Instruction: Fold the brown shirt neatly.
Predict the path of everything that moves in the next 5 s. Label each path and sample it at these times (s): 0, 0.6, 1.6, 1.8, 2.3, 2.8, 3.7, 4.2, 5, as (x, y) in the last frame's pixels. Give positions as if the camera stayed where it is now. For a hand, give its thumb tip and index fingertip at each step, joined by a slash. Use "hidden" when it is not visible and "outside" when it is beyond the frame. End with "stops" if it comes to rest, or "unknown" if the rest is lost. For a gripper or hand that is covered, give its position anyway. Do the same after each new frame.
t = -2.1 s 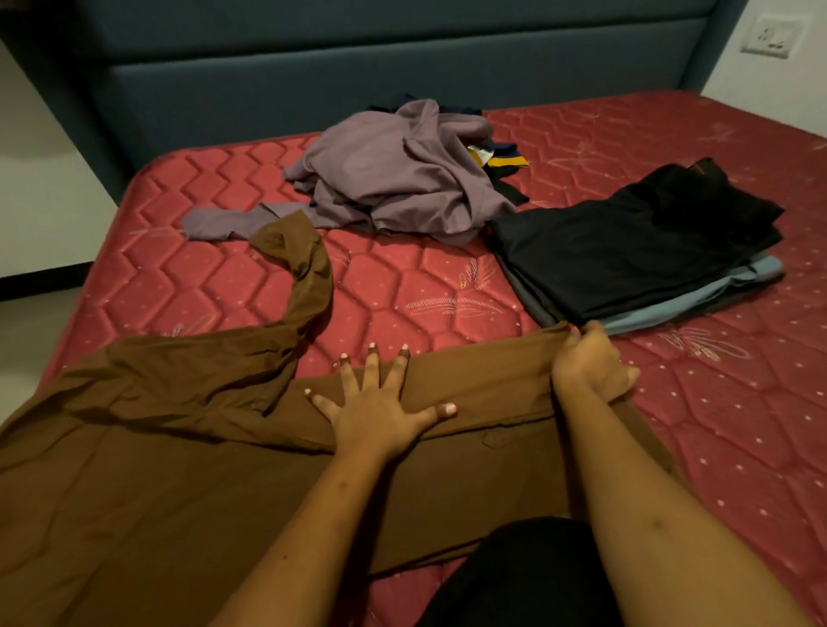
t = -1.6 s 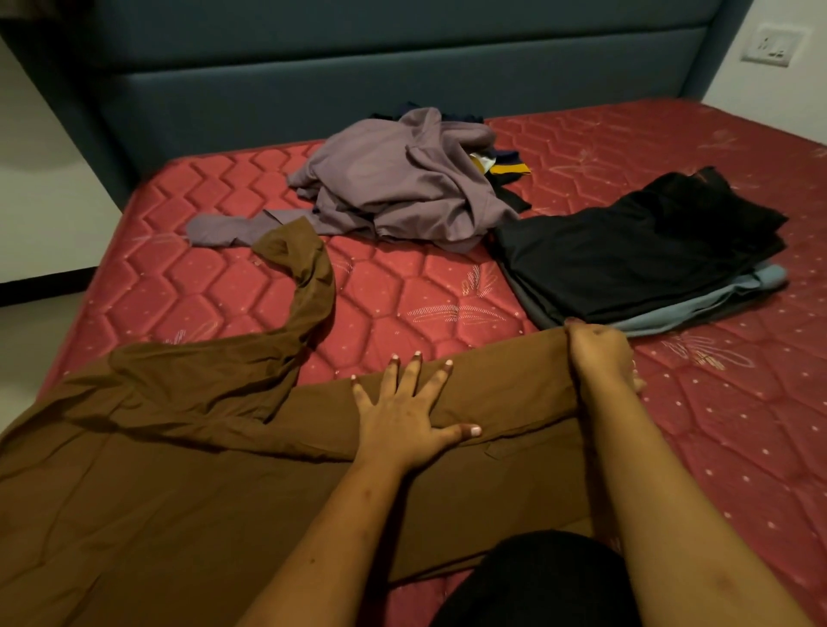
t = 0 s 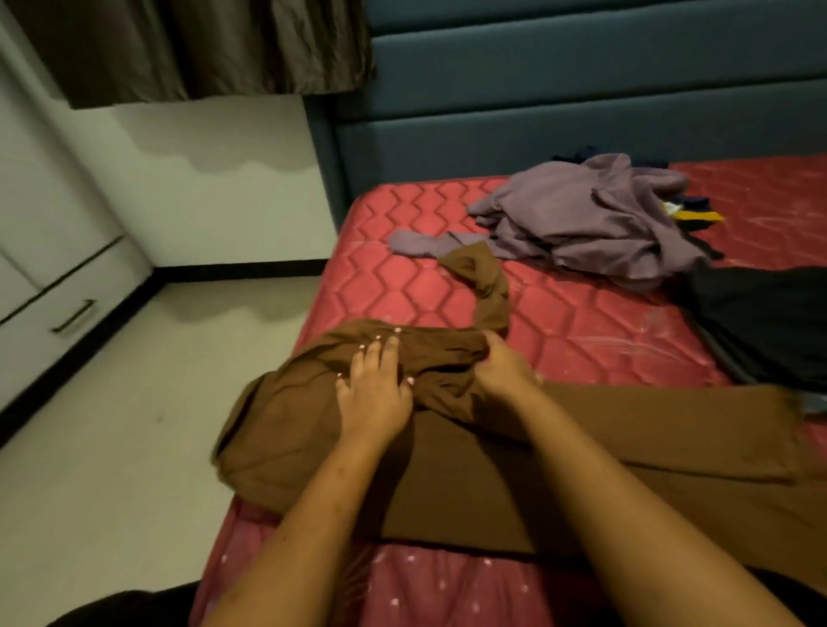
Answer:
brown shirt: (472, 452) (423, 443) (426, 463) (417, 463) (430, 471) (413, 463) (442, 458) (494, 457) (498, 485)
left hand: (411, 373)/(392, 330) (374, 379)/(356, 349) (265, 359)/(279, 367) (248, 423)/(263, 411) (272, 393)/(275, 404) (297, 348)/(296, 352) (534, 420)/(502, 387) (708, 440)/(663, 389) (305, 500)/(298, 449)
right hand: (482, 368)/(481, 331) (408, 326)/(418, 324) (264, 452)/(244, 401) (233, 458)/(215, 441) (293, 439)/(293, 420) (353, 376)/(368, 363) (528, 413)/(515, 378) (692, 398)/(679, 367) (332, 511)/(335, 441)

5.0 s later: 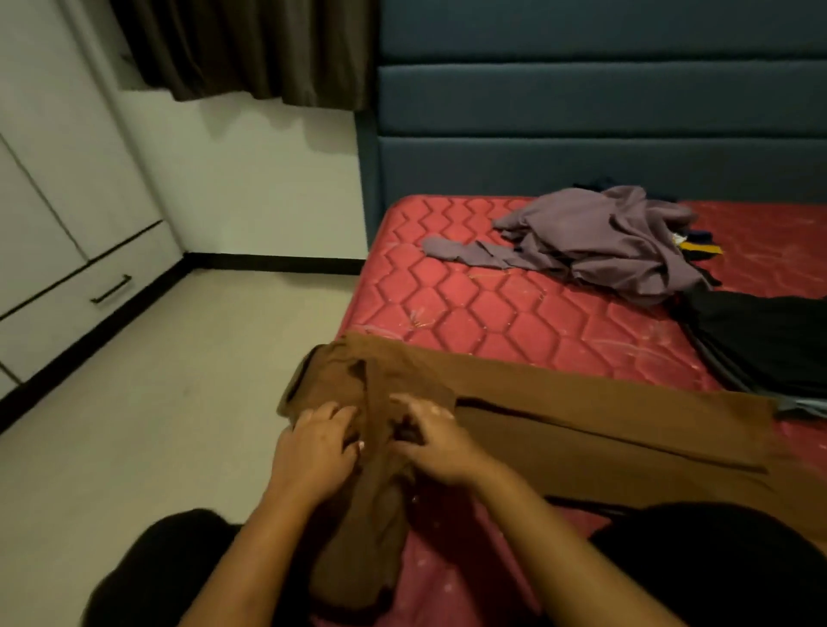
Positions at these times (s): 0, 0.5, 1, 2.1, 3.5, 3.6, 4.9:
brown shirt: (523, 440) (461, 438) (442, 421) (504, 431) (532, 428) (527, 432) (518, 447)
left hand: (363, 440)/(355, 402) (328, 505)/(329, 453) (376, 390)/(371, 357) (397, 414)/(394, 401) (447, 343)/(444, 322) (469, 354)/(461, 320) (465, 440)/(442, 414)
right hand: (388, 449)/(389, 396) (362, 457)/(354, 398) (345, 416)/(354, 436) (615, 404)/(676, 396) (694, 403)/(706, 385) (682, 415)/(711, 382) (493, 425)/(483, 377)

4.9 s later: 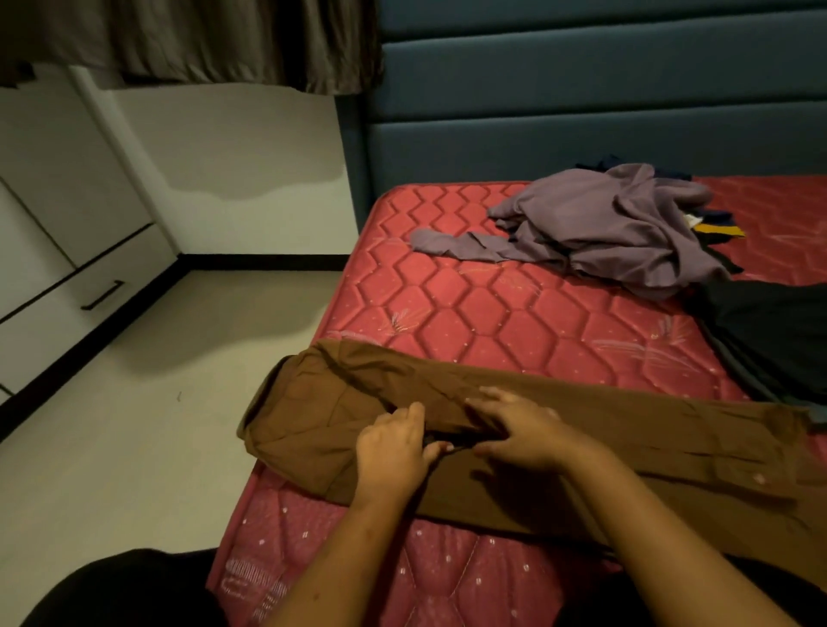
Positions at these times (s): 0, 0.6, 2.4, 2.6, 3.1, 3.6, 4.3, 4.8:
brown shirt: (504, 472) (509, 479) (465, 423) (462, 427) (454, 440) (468, 442) (507, 465) (503, 457)
left hand: (445, 462)/(418, 434) (440, 448)/(439, 436) unknown
right hand: (474, 448)/(464, 390) (446, 428)/(433, 401) (329, 347)/(324, 352) (344, 340)/(339, 340) (702, 453)/(743, 430) (752, 413)/(735, 403) (472, 418)/(455, 401) (485, 411)/(482, 408)

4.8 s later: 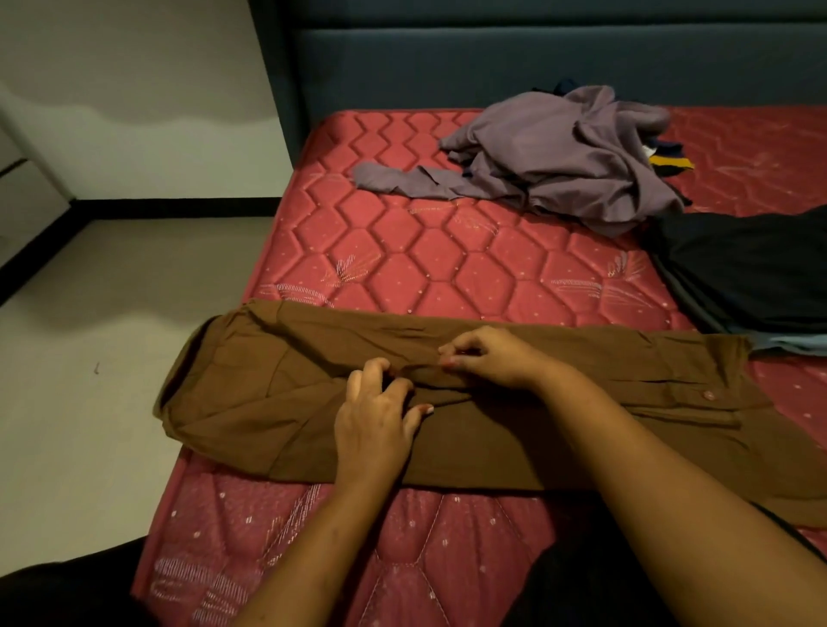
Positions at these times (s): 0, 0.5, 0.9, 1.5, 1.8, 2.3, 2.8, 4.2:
brown shirt: (465, 411) (460, 414) (468, 406) (449, 388) (437, 388) (447, 388) (438, 391) (433, 398)
left hand: (424, 410)/(406, 397) (410, 424)/(416, 416) (412, 449)/(416, 422) (457, 417)/(474, 391) (449, 435)/(484, 388) (472, 412)/(523, 366) (473, 420)/(527, 373) (555, 413)/(557, 372)
right hand: (445, 364)/(442, 361) (438, 377)/(432, 340) (548, 372)/(555, 334) (679, 392)/(682, 389) (681, 371)/(682, 362) (709, 363)/(703, 344) (668, 353)/(693, 336) (652, 350)/(651, 332)

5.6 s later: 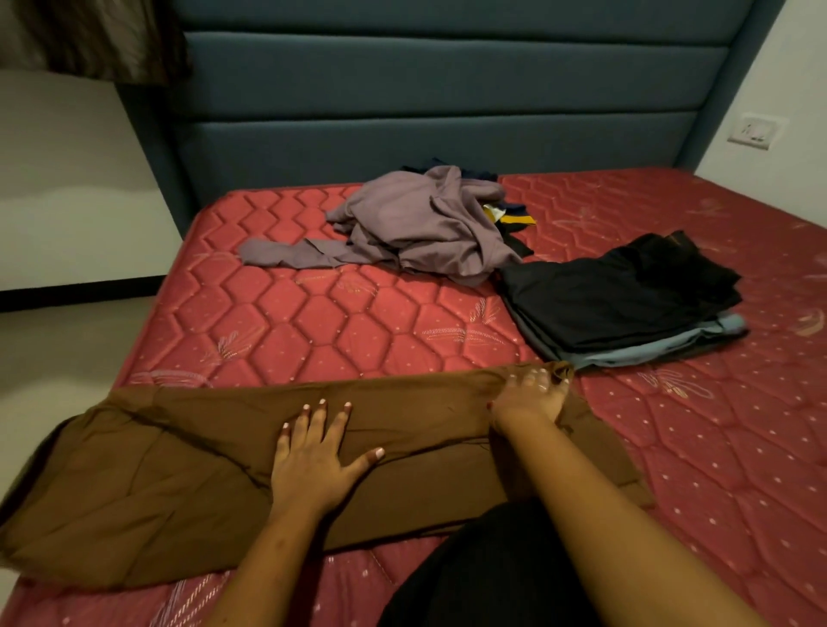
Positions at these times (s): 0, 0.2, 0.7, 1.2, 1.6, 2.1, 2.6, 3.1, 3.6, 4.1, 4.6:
brown shirt: (310, 465) (322, 469) (342, 468) (315, 458) (323, 471) (324, 466) (352, 457) (318, 458) (243, 472) (241, 464) (241, 471)
left hand: (382, 449)/(347, 400) (355, 441)/(334, 403) (226, 415)/(213, 391) (150, 399)/(139, 379) (253, 388)/(227, 355) (458, 407)/(436, 376) (511, 413)/(496, 379) (495, 453)/(486, 411) (312, 383)/(350, 375) (326, 401)/(342, 399) (306, 420)/(308, 390)
right hand: (482, 391)/(498, 360) (354, 412)/(358, 372) (234, 423)/(225, 401) (162, 405)/(155, 385) (253, 435)/(238, 397) (473, 394)/(476, 362) (520, 379)/(527, 363) (541, 408)/(571, 373) (381, 377)/(379, 316) (345, 412)/(337, 380) (324, 449)/(315, 408)

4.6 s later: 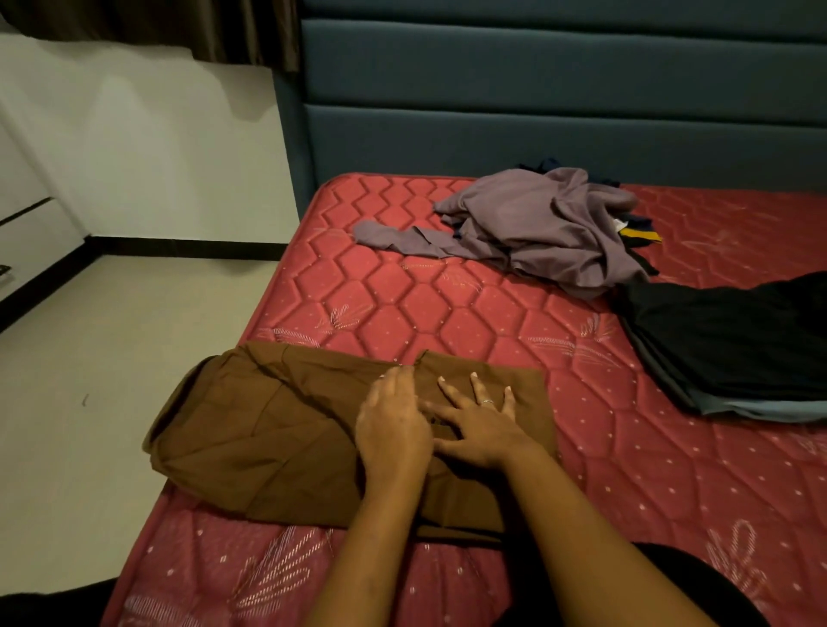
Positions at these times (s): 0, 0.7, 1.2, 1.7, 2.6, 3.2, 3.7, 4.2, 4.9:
brown shirt: (349, 440) (354, 442) (361, 441) (369, 436) (360, 438) (351, 447) (373, 452) (369, 444) (389, 421)
left hand: (419, 405)/(419, 376) (443, 401)/(415, 402) (443, 413)/(417, 421) (436, 458)/(406, 421) (301, 406)/(305, 388) (346, 425)/(351, 394) (365, 428)/(342, 383) (359, 431)/(332, 398) (339, 410)/(307, 356)
right hand: (425, 437)/(419, 394) (410, 378)/(400, 352) (482, 375)/(504, 349) (516, 447)/(531, 385) (350, 421)/(350, 369) (337, 432)/(332, 399) (419, 387)/(442, 364) (423, 429)/(466, 407) (451, 390)/(469, 357)

